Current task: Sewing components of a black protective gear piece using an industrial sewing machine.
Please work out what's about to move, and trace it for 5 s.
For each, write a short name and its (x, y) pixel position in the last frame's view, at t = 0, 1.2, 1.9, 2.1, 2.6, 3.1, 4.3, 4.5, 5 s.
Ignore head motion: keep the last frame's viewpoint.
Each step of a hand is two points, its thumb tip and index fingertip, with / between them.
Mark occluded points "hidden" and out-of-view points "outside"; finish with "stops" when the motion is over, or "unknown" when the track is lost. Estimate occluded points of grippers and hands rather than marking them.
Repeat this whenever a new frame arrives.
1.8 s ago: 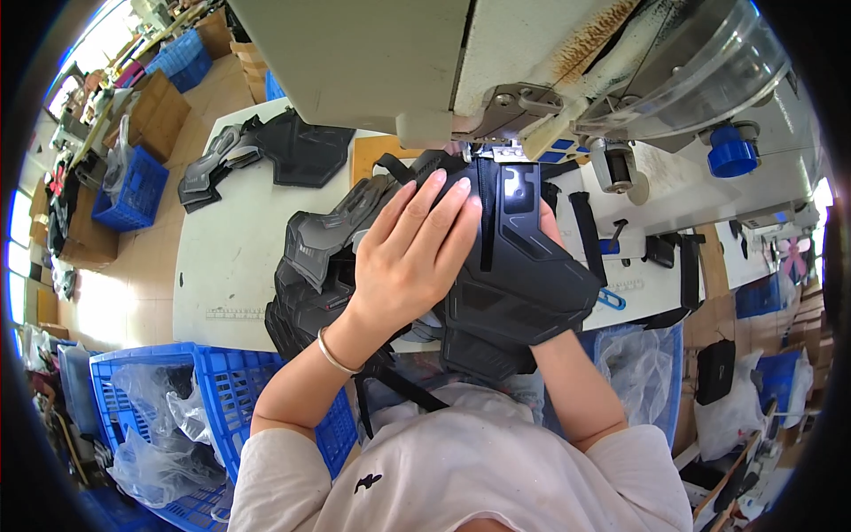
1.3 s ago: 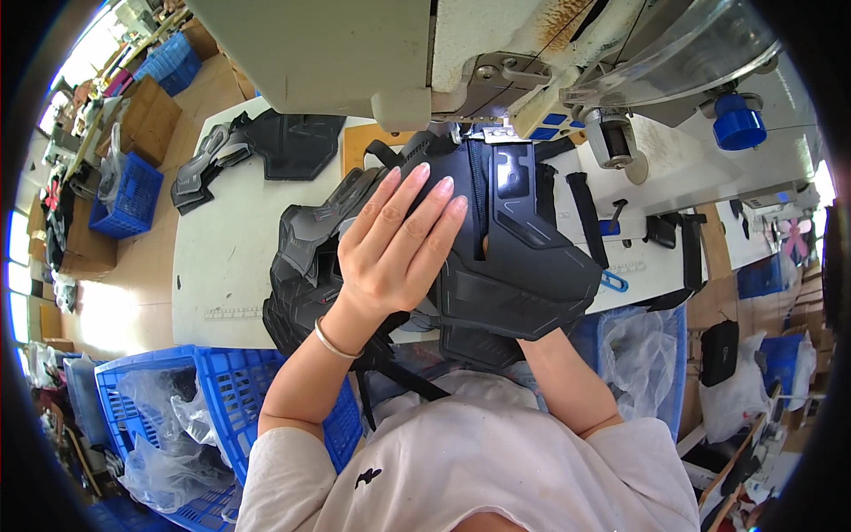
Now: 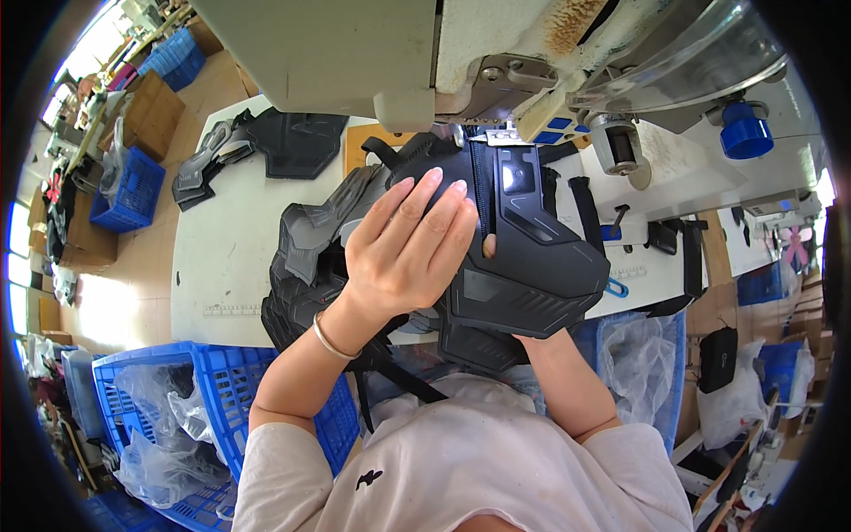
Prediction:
black armor panel with zipper: (476, 233) (477, 206) (474, 211) (477, 210) (478, 200) (477, 185) (476, 178) (483, 173) (490, 172)
left hand: (454, 212)/(459, 207) (448, 194)/(451, 175) (446, 222)/(456, 210) (449, 223)/(457, 210) (449, 208)/(455, 198) (444, 185)/(450, 167) (439, 183)/(452, 166) (427, 173)/(458, 159) (430, 178)/(464, 156)
right hand: (529, 257)/(510, 216) (540, 224)/(498, 185) unknown

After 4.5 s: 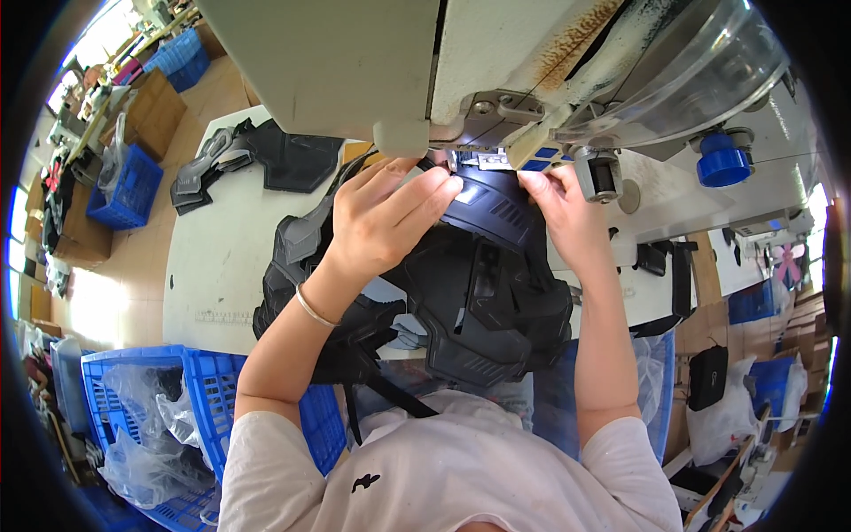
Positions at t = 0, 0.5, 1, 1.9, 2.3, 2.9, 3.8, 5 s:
black armor panel with zipper: (476, 197) (483, 195) (478, 197) (472, 218) (473, 215) (471, 211) stops
left hand: (422, 195)/(452, 182) (424, 199)/(458, 179) (412, 199)/(446, 179) (421, 236)/(456, 204) (426, 230)/(452, 200) (425, 222)/(453, 192) (458, 238)/(474, 227) (454, 230)/(441, 213)
right hand: (532, 180)/(531, 183) (522, 160)/(512, 158) (473, 174)/(459, 158) (527, 203)/(518, 184) (522, 208)/(523, 189) (525, 186)/(523, 170) (526, 254)/(509, 251) (490, 260)/(485, 232)

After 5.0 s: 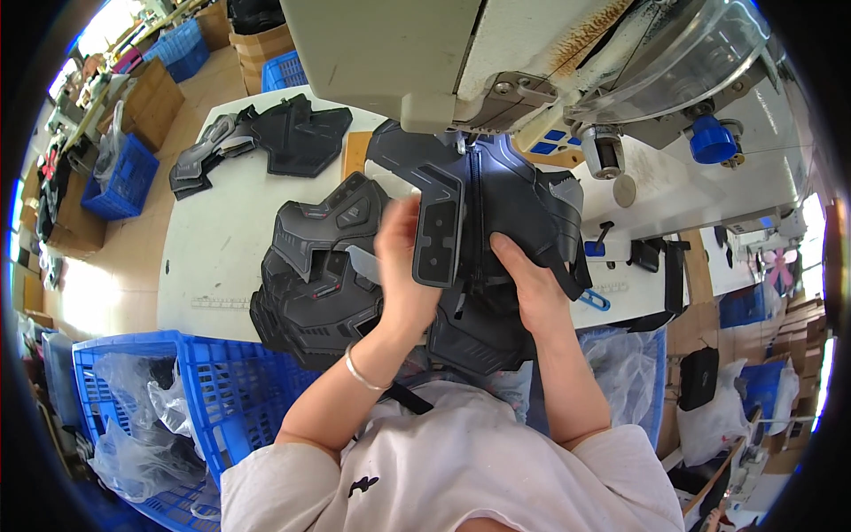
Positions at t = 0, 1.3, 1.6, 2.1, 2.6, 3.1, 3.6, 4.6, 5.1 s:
left hand: (459, 214)/(446, 197) (441, 213)/(455, 194) (440, 207)/(456, 186) (443, 194)/(457, 179) (445, 208)/(462, 190) (445, 220)/(459, 201) (444, 221)/(459, 199) (444, 224)/(459, 201) (442, 211)/(457, 189)
right hand: (494, 245)/(488, 218) (489, 257)/(490, 224) (492, 244)/(493, 210) (502, 230)/(500, 200) (506, 223)/(490, 215) (504, 218)/(489, 207) (493, 236)/(489, 231) (493, 235)/(488, 231) (492, 219)/(488, 220)

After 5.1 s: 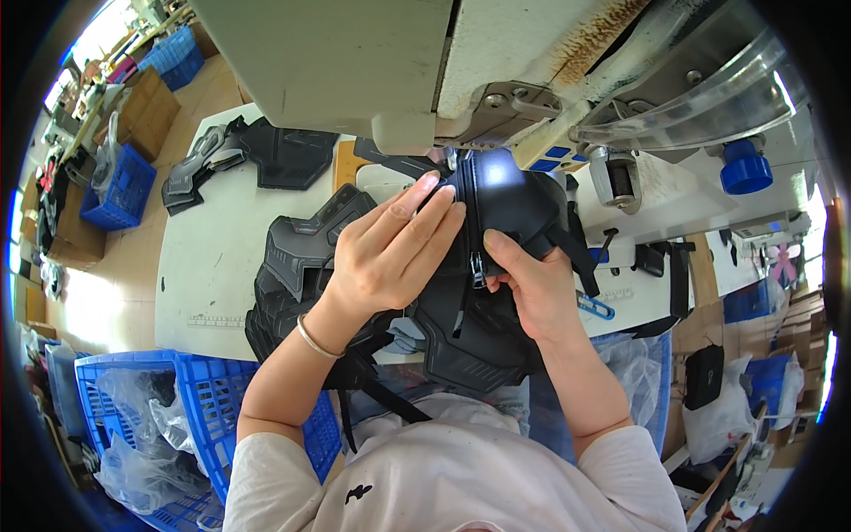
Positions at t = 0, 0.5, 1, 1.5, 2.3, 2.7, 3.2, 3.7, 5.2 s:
black armor panel with zipper: (475, 199) (474, 192) (474, 186) (472, 185) (473, 179) (473, 171) (472, 171) (469, 167) (473, 161)
left hand: (435, 227)/(450, 204) (433, 211)/(448, 187) (434, 224)/(446, 206) (437, 227)/(449, 211) (433, 209)/(448, 194) (431, 214)/(447, 188) (432, 217)/(445, 199) (432, 212)/(441, 195) (433, 199)/(444, 182)
right hand: (489, 234)/(484, 234) (485, 216)/(484, 217) (487, 215)/(480, 220) (487, 216)/(481, 225) (485, 192)/(480, 206) (489, 197)/(487, 219) (490, 198)/(486, 221) (485, 190)/(483, 208) (488, 198)/(486, 190)

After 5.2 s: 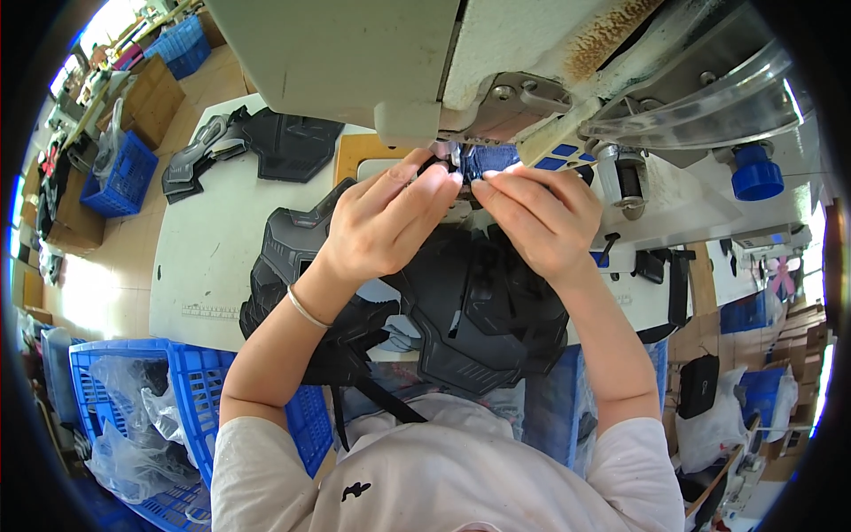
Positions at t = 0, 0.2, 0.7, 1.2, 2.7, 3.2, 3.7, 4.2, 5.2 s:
black armor panel with zipper: (476, 160) (473, 158) (469, 157) (463, 160) (406, 304) (422, 317) (422, 319) (414, 319) (257, 135)
left hand: (434, 196)/(446, 180) (432, 194)/(447, 176) (434, 188)/(442, 178) (427, 183)/(439, 168) (339, 282)/(333, 252) (398, 301)/(385, 256) (399, 310)/(384, 267) (393, 313)/(380, 269) (248, 126)/(239, 137)
right hand: (490, 197)/(488, 189) (494, 194)/(488, 185) (498, 190)/(488, 176) (501, 176)/(489, 164) (447, 299)/(444, 272) (473, 303)/(467, 275) (473, 307)/(464, 297) (471, 312)/(462, 304) (536, 219)/(526, 217)

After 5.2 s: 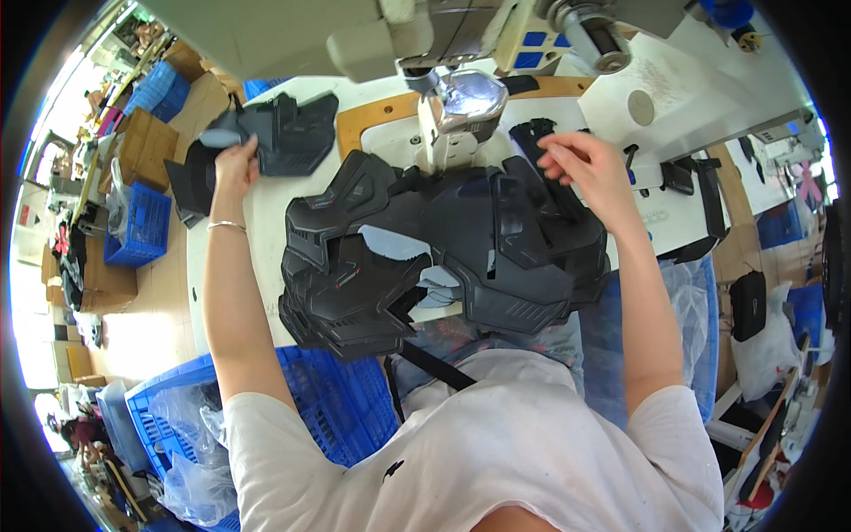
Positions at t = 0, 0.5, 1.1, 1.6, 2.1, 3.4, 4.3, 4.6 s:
black armor panel with zipper: (259, 133) (187, 92) (276, 125) stops
black molded armor panel: (452, 226) (452, 226) (452, 226) (484, 231) (465, 220) (451, 210) (438, 207) (437, 205)
black zipper strip: hidden hidden (611, 151) (650, 168) (500, 179) (488, 173) (476, 177) (475, 174)
left hand: (252, 132)/(246, 145) (178, 92)/(167, 97) (307, 135)/(292, 151) (454, 224)/(437, 196) (453, 164)/(445, 161) (440, 119)/(434, 123) (433, 114)/(427, 110) (430, 115)/(427, 110)
right hand: (552, 147)/(541, 148) (480, 108)/(474, 97) (586, 94)/(572, 98) (659, 158)/(652, 147) (487, 151)/(501, 171) (480, 136)/(509, 169) (470, 130)/(490, 163) (470, 129)/(487, 161)

